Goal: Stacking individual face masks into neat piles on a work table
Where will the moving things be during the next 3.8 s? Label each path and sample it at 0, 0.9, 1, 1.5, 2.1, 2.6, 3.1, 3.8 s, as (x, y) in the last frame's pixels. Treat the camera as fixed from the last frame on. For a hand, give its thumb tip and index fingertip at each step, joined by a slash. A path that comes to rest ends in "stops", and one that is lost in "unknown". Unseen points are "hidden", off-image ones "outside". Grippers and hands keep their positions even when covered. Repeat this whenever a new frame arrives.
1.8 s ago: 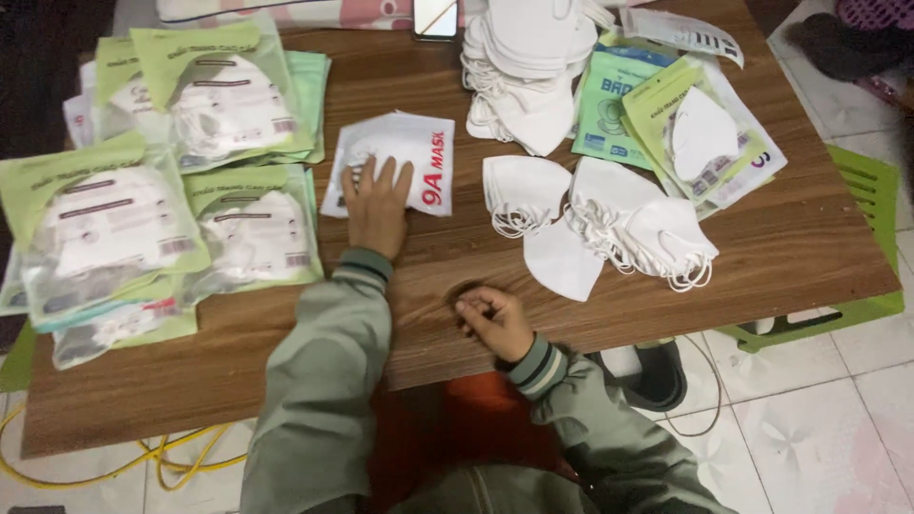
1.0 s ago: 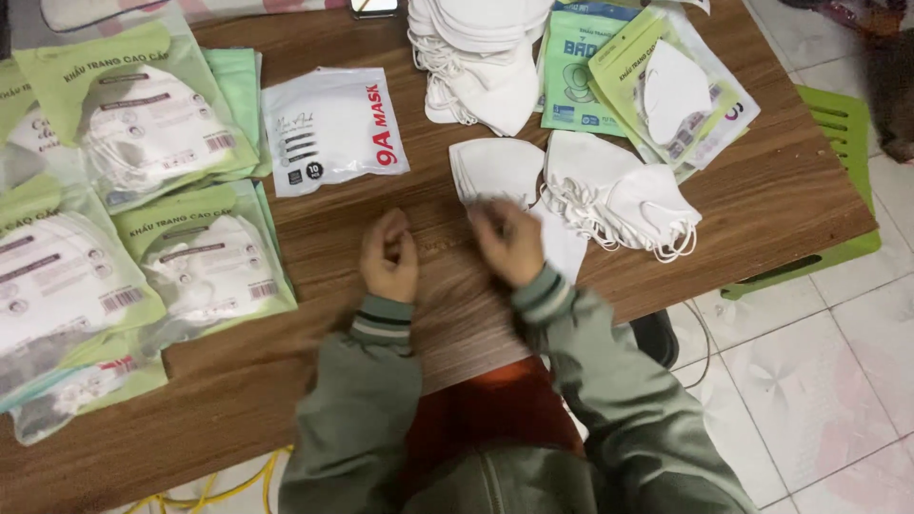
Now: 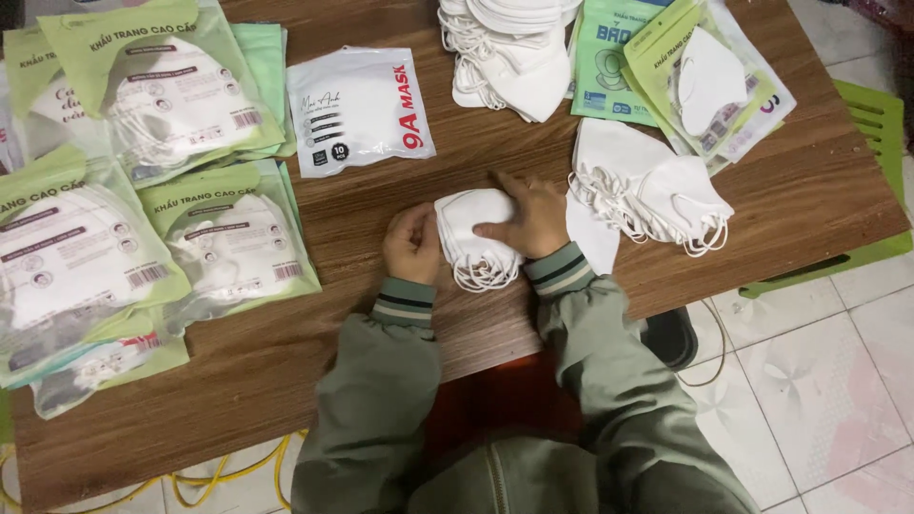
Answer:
small stack of white masks: (478, 233) (476, 252) stops
neat stack of white masks: hidden (425, 245) (394, 243) (431, 250) (432, 263) (431, 259) (454, 266) (425, 245)
left hand: (430, 217)/(432, 207) (384, 225)/(390, 215) (353, 221)/(362, 208) (397, 224)/(408, 220) (419, 229)/(433, 226) (409, 227)/(421, 223) (412, 227)/(434, 230) (383, 218)/(391, 206)
right hand: (474, 231)/(496, 177) (486, 218)/(498, 190) (474, 242)/(492, 198) (497, 234)/(522, 191) (489, 227)/(492, 215) (486, 235)/(489, 222) (469, 232)/(473, 224) (497, 229)/(518, 183)

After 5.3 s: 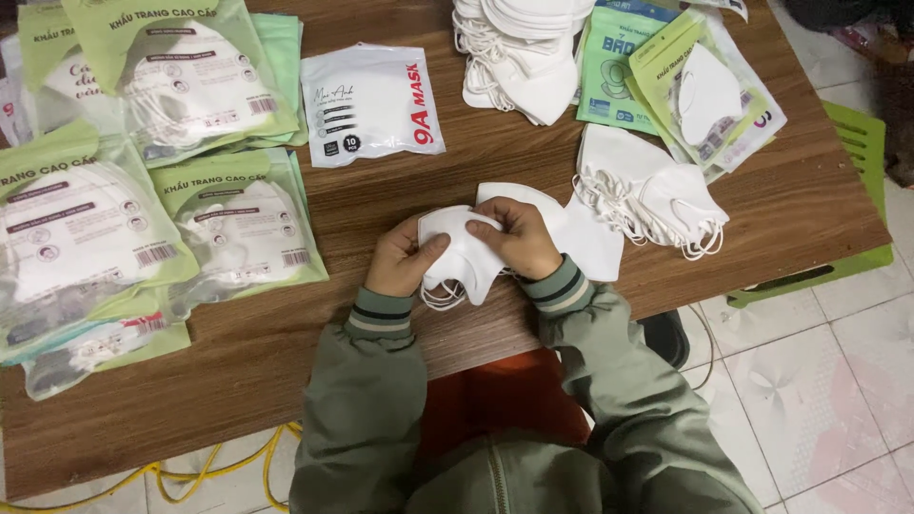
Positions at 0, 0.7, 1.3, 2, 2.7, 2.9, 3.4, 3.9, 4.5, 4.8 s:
small stack of white masks: (517, 197) (517, 197) (517, 197) (517, 197) (517, 197) (504, 225) hidden hidden hidden hidden
neat stack of white masks: (458, 253) (422, 223) (433, 233) (456, 257) (428, 236) (428, 235) (460, 247) (454, 243) stops
single white folded mask: (594, 243) (594, 243) (594, 243) (594, 243) (594, 243) (594, 243) (594, 243) (594, 243) (571, 246) (569, 240)
left hand: (446, 237)/(445, 219) (384, 212)/(385, 191) (404, 221)/(403, 205) (435, 226)/(439, 225) (390, 203)/(398, 203) (395, 207)/(402, 207) (416, 211)/(428, 218) (424, 216)/(428, 220) (420, 205)/(424, 205) (421, 203)/(425, 203)
right hand: (466, 221)/(469, 214) (505, 224)/(528, 173) (523, 204)/(534, 193) (469, 227)/(471, 215) (509, 222)/(529, 200) (515, 214)/(526, 203) (479, 235)/(490, 199) (512, 234)/(535, 210) (530, 301)/(536, 268) (540, 281)/(535, 266)

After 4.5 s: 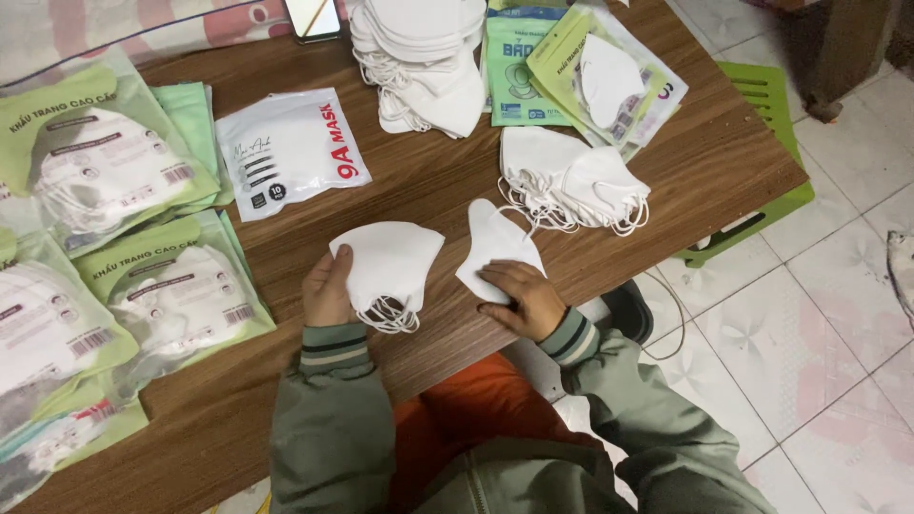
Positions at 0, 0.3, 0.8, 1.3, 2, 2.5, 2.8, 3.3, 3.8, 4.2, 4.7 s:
neat stack of white masks: (387, 268) (388, 266) (388, 268) (391, 269) (392, 271) (396, 270) stops
single white folded mask: (498, 250) (496, 245) (714, 127) (702, 164) stops
small stack of white masks: (540, 166) (540, 166) (540, 166) (535, 162) (481, 198) (474, 215) (404, 192) stops
left hand: (349, 240)/(356, 239) (349, 238)/(357, 237) (349, 246)/(358, 238) (356, 241)/(362, 241) (358, 240)/(363, 241) (359, 243)/(363, 240) (360, 244)/(364, 240) (376, 254)/(356, 223) (366, 242)/(375, 239) (376, 250)/(379, 247) (366, 246)/(369, 246)
right hand: (479, 309)/(478, 276) (483, 287)/(475, 275) (696, 159)/(706, 148) (536, 161)/(565, 134) (490, 169)/(491, 148) (489, 208)/(496, 164) (490, 212)/(495, 175) (497, 191)/(493, 185) (473, 198)/(474, 186) (445, 213)/(448, 198) (469, 202)/(478, 169)

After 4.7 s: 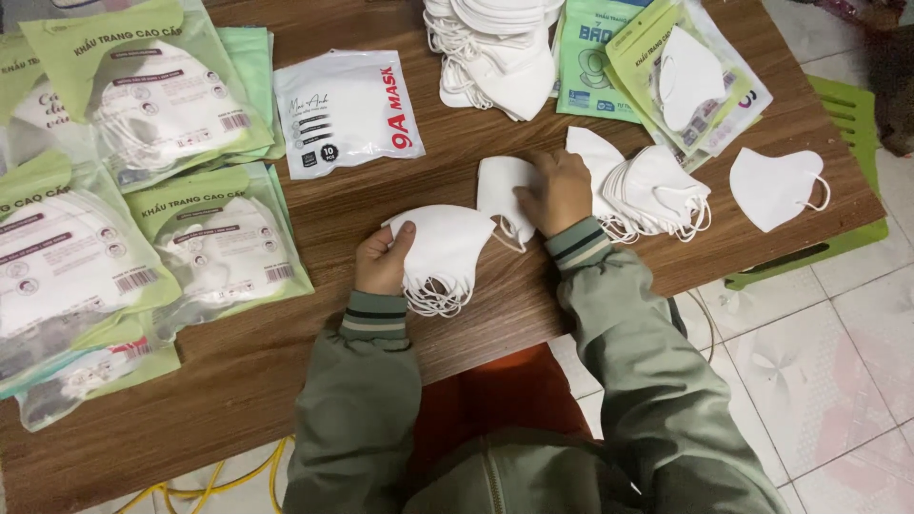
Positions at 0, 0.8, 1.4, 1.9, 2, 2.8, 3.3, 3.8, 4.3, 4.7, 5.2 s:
small stack of white masks: (506, 190) (506, 190) (506, 190) (488, 184) (485, 184) hidden hidden hidden hidden hidden hidden
loose bunch of white masks: (661, 190) (661, 190) (661, 190) (661, 190) (661, 190) (661, 190) (661, 190) (650, 179) (646, 177) (617, 182) (609, 191)
left hand: (411, 222)/(412, 222) (416, 225)/(433, 233) (417, 228)/(421, 224) (412, 223)/(417, 219) (413, 221)/(419, 218) (424, 227)/(432, 230) (445, 241)/(437, 225) (427, 233)/(417, 217) (430, 235)/(420, 220) (433, 236)/(422, 219) (433, 238)/(428, 219)
right hand: (520, 191)/(535, 158) (479, 221)/(478, 210) (506, 176)/(512, 162) (501, 171)/(509, 158) (506, 161)/(515, 147) (456, 221)/(455, 207) (453, 226)/(459, 208) (624, 218)/(646, 179) (610, 206)/(643, 167) (663, 177)/(684, 159) (629, 190)/(668, 173)

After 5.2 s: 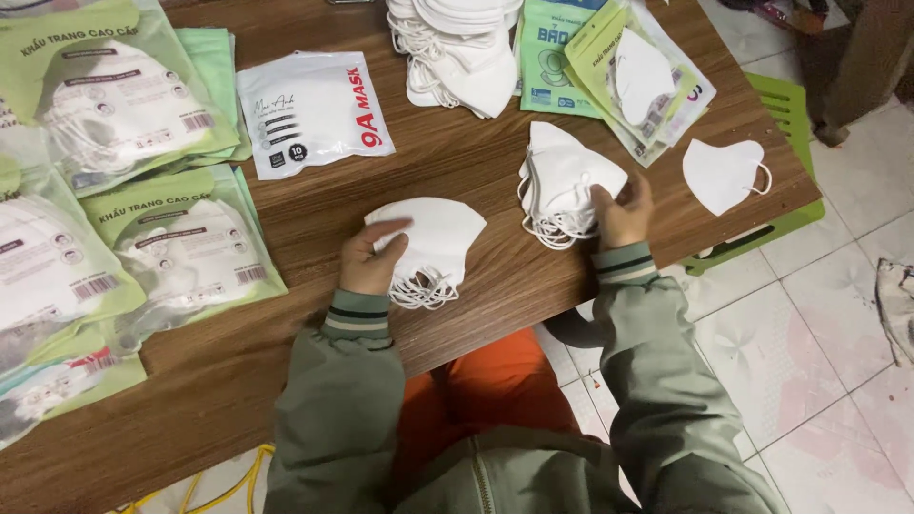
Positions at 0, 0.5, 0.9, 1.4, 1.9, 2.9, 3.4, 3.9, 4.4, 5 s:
loose bunch of white masks: (574, 186) (559, 193) (549, 185) (560, 181) (582, 161) (542, 164) (552, 166) stops
left hand: (407, 237)/(401, 217) (407, 240)/(407, 225) (406, 240)/(407, 224) (407, 241)/(406, 223) (407, 242)/(407, 223) (406, 238)/(408, 222) (403, 232)/(404, 217) (387, 224)/(391, 224) stops
right hand: (593, 183)/(627, 166) (574, 199)/(590, 159) (533, 191)/(559, 153) (546, 218)/(544, 164) (614, 163)/(632, 130) (536, 176)/(567, 113) (530, 172)/(555, 138) (457, 222)/(493, 171) (539, 188)/(545, 163) (561, 175)/(554, 172)

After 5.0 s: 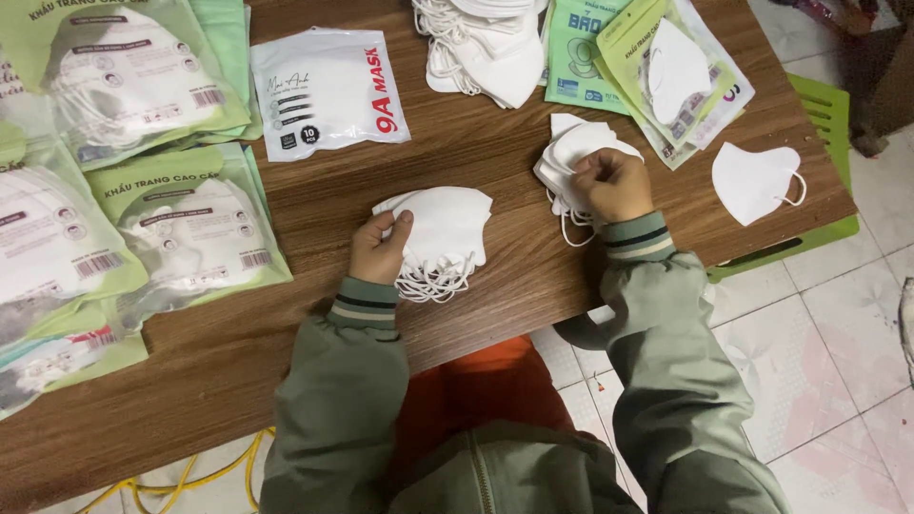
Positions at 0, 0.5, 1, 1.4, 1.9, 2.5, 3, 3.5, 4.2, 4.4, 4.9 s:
neat stack of white masks: (437, 237) (435, 238) (434, 236) (435, 238) (441, 263) (449, 251) stops
loose bunch of white masks: (584, 164) (584, 164) (584, 164) (584, 164) (584, 164) (591, 171) (576, 174) (576, 171) (568, 180) stops
left hand: (397, 216)/(402, 214) (395, 215)/(398, 217) (397, 214)/(400, 215) (400, 214)/(402, 218) (429, 230)/(430, 235) (425, 231)/(416, 229) stops
right hand: (582, 172)/(576, 168) (590, 177)/(592, 179) (511, 217)/(497, 167) (527, 194)/(523, 186) (465, 227)/(467, 220) (554, 179)/(549, 160) (573, 192)/(607, 127) (574, 192)/(604, 122) (554, 189)/(564, 129) (554, 189)/(565, 140) (584, 161)/(581, 142)

